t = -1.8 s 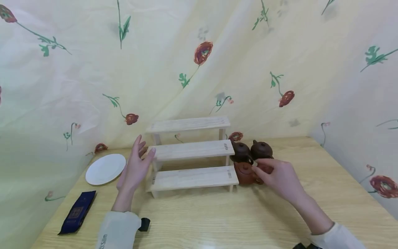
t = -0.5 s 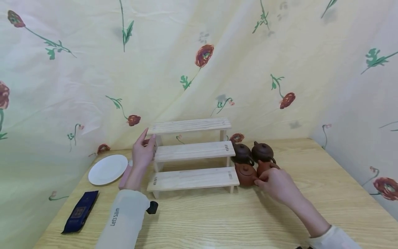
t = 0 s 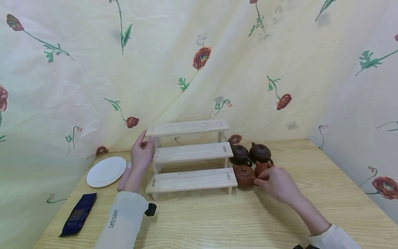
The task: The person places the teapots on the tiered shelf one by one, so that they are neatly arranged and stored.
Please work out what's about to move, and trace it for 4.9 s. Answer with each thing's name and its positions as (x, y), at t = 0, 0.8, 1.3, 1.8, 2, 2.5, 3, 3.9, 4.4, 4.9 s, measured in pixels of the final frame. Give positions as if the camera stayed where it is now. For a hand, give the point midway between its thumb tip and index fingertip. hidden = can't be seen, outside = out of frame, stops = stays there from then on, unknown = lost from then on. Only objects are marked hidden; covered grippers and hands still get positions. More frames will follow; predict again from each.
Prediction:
small reddish-brown clay teapot: (245, 176) (251, 162) (242, 149) (215, 137) (209, 135) (198, 133) (189, 128) (169, 122) (163, 122) (161, 123)
right hand: (262, 184) (272, 168) (263, 153) (236, 139) (229, 135) (218, 131) (209, 126) (188, 118) (182, 118) (179, 119)

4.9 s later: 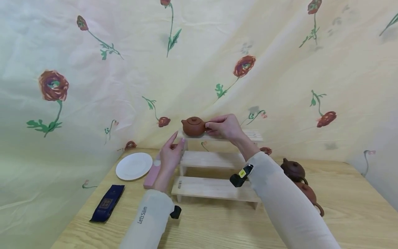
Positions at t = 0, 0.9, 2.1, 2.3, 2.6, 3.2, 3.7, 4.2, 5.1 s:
larger reddish-brown clay teapot: (307, 194) (307, 194) (307, 194) (307, 194) (307, 194) (307, 194) (307, 194) (314, 201) (315, 201)
right hand: (213, 124) (213, 125) (269, 117) (294, 130) (317, 156) (332, 193) (331, 208) (326, 211) (329, 210)

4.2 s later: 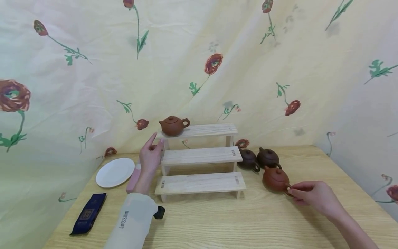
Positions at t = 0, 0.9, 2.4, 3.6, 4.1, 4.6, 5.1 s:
larger reddish-brown clay teapot: (276, 179) (277, 179) (267, 156) (248, 130) (238, 123) (224, 120) (215, 121)
right hand: (296, 190) (299, 189) (292, 160) (272, 130) (260, 124) (246, 117) (236, 118)

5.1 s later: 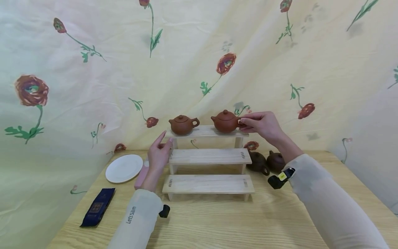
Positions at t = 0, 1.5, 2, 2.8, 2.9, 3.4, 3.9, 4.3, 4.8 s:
left hand: (175, 134) (175, 135) (175, 134) (171, 144) (170, 147) (174, 159) stops
right hand: (247, 120) (248, 121) (246, 120) (268, 123) (273, 127) (280, 154) (274, 167) (273, 170) (271, 170)

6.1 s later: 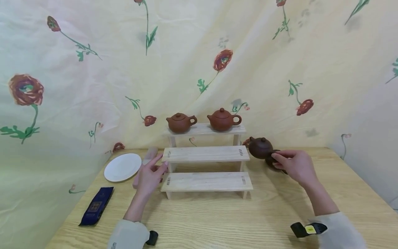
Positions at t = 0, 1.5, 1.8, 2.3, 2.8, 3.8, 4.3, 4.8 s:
dark brown clay teapot: (261, 148) (242, 144) (234, 145) (222, 146) (211, 146) (186, 145) (181, 147) (178, 147)
right hand: (279, 155) (265, 147) (257, 147) (245, 147) (234, 146) (207, 144) (202, 144) (198, 144)

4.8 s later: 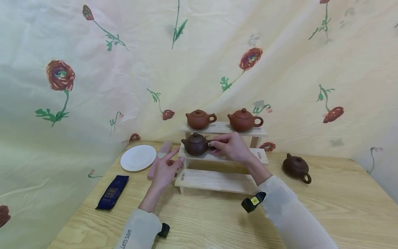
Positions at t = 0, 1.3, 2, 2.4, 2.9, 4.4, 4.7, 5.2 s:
right hand: (216, 143) (220, 145) (281, 150) (313, 162) (318, 172) (316, 178) (316, 178) (318, 172)

